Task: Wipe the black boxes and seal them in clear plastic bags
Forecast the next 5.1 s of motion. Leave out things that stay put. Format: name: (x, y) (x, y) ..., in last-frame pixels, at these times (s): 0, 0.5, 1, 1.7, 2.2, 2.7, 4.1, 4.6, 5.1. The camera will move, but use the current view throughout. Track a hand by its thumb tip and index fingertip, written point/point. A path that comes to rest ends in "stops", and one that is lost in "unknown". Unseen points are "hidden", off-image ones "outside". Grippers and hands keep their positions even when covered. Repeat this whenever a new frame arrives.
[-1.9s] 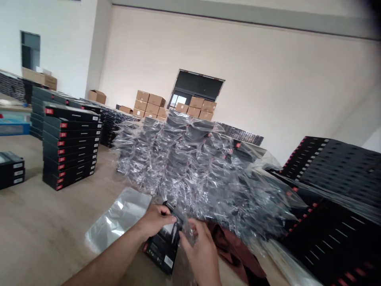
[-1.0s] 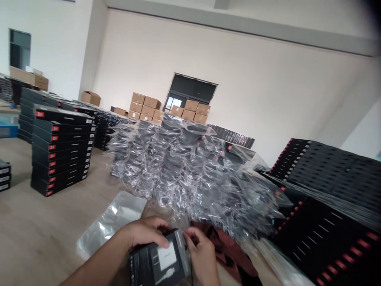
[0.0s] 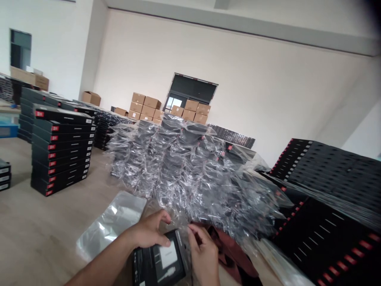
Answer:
black charger box: (160, 261) (161, 256) (163, 249) (161, 259) (164, 249) (163, 250) (164, 247) (164, 248) (161, 255)
left hand: (168, 247)/(170, 223) (168, 233)/(174, 222) (167, 224)/(171, 214) (169, 238)/(176, 232) (168, 223)/(172, 213) (168, 223)/(173, 212) (168, 220)/(172, 209) (167, 220)/(171, 209) (167, 229)/(172, 220)
right hand: (190, 229)/(187, 227) (189, 233)/(184, 226) (193, 235)/(190, 237) (193, 234)/(196, 240) (195, 230)/(195, 236) (196, 226)/(196, 225) (195, 231)/(193, 237) (193, 237)/(191, 241) (193, 231)/(191, 231)

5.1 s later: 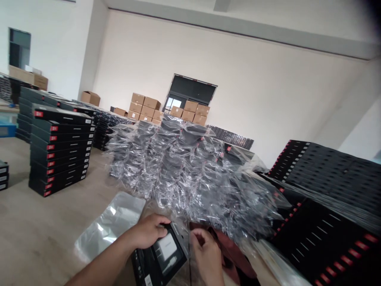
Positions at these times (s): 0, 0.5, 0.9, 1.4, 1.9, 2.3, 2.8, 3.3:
black charger box: (160, 256) (162, 251) (163, 247) (166, 243) (171, 239) (175, 237) stops
clear plastic bag: (180, 226) (182, 225) (182, 220) (182, 215) (188, 210) (184, 214) (179, 223) (178, 230)
left hand: (166, 230)/(171, 221) (166, 224)/(171, 215) (166, 220)/(170, 208) (165, 215)/(169, 208) unknown
right hand: (192, 232)/(190, 232) (195, 234)/(191, 237) (192, 237)/(189, 242) (191, 231)/(191, 231) (201, 226)/(201, 227) (193, 230)/(193, 220) (184, 243)/(183, 233) (178, 249)/(178, 227)

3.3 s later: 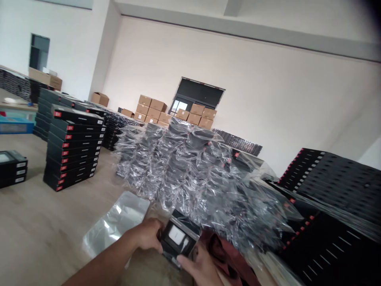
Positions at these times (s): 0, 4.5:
black charger box: (11, 159) (171, 229)
maroon cloth: (227, 258) (192, 243)
left hand: (162, 254)/(166, 241) (172, 212)/(172, 201)
right hand: (181, 253)/(182, 231) (179, 243)/(179, 226)

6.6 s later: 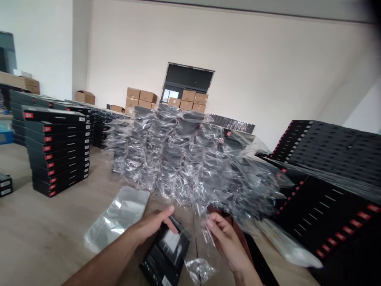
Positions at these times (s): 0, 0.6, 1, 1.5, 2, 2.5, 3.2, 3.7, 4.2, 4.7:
black charger box: (166, 254) (165, 270) (165, 253) (163, 247) (165, 249) (164, 248) (167, 246) (165, 252) (166, 244) (166, 241)
clear plastic bag: (199, 246) (186, 235) (178, 224) (177, 218) (178, 217) (177, 215) (203, 214) (178, 215) (181, 210) (184, 211)
left hand: (171, 205)/(176, 231) (182, 252)/(180, 252) (177, 219)/(174, 229) (173, 214)/(168, 222) (176, 223)/(169, 226) (173, 217)/(169, 227) (167, 227)/(168, 200) (168, 236)/(170, 218) (171, 226)/(173, 213) (168, 214)/(171, 207)
right hand: (209, 219)/(211, 225) (192, 214)/(193, 220) (180, 225)/(184, 226) (184, 227)/(181, 217) (185, 219)/(181, 221) (175, 223)/(181, 212) (215, 213)/(214, 211) (182, 219)/(180, 226) (185, 218)/(181, 220) (192, 220)/(190, 225)

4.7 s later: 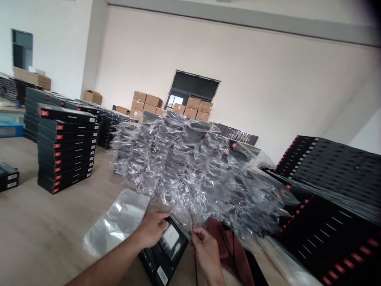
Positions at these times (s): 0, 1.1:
black charger box: (164, 250) (176, 233)
clear plastic bag: (184, 220) (185, 209)
left hand: (168, 222)/(171, 214) (172, 212)/(170, 204)
right hand: (192, 230)/(189, 236) (195, 222)/(197, 224)

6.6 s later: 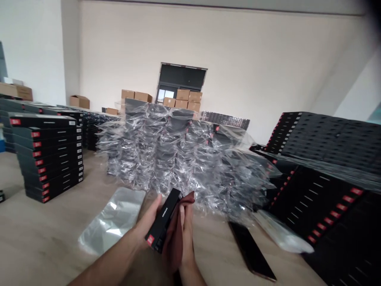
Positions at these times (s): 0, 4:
black charger box: (164, 220) (161, 252)
left hand: (169, 203)/(179, 209) (169, 219)/(172, 224)

